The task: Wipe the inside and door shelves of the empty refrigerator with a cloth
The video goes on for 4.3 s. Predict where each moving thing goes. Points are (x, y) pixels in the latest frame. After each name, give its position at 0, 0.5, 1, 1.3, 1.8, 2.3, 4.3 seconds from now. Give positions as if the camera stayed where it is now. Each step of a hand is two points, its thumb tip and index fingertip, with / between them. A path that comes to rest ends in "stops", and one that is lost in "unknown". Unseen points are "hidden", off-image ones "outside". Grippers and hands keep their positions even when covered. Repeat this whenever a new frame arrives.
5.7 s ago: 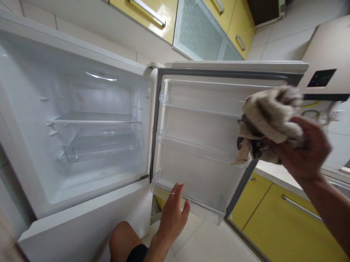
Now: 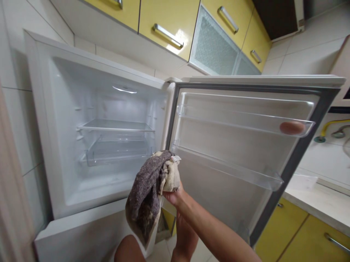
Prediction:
beige and brown cloth: (151, 191) (168, 179) (188, 165) (190, 155) (232, 143) (206, 150) outside

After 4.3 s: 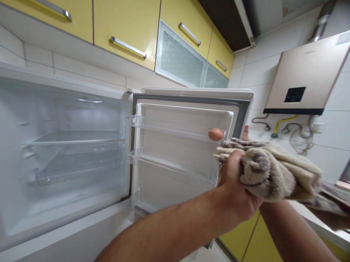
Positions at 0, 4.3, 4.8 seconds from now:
beige and brown cloth: (273, 175) (198, 121) (187, 121)
left hand: (241, 146)/(254, 149) (199, 120)/(201, 119) (182, 122)/(189, 119)

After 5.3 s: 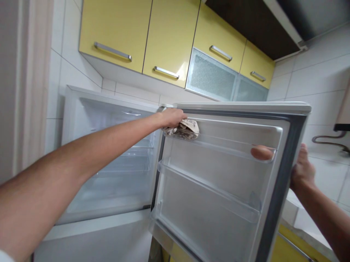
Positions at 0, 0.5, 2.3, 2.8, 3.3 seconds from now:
beige and brown cloth: (183, 128) (191, 123) (95, 186) (85, 214) (74, 244)
refrigerator door with clear shelves: (212, 183) (212, 182) hidden (165, 169) (165, 169)
left hand: (177, 122)/(183, 122) (183, 114)/(188, 111) (81, 181)/(83, 176) unknown

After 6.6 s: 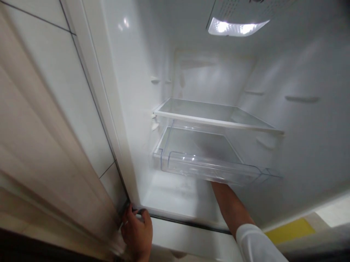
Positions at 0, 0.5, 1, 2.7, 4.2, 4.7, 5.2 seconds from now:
beige and brown cloth: hidden hidden (166, 174) hidden hidden hidden (160, 170)
left hand: (141, 209)/(131, 202) (140, 210)/(132, 203) (139, 212)/(131, 204) (139, 212)/(133, 203) (138, 216)/(134, 206) stops

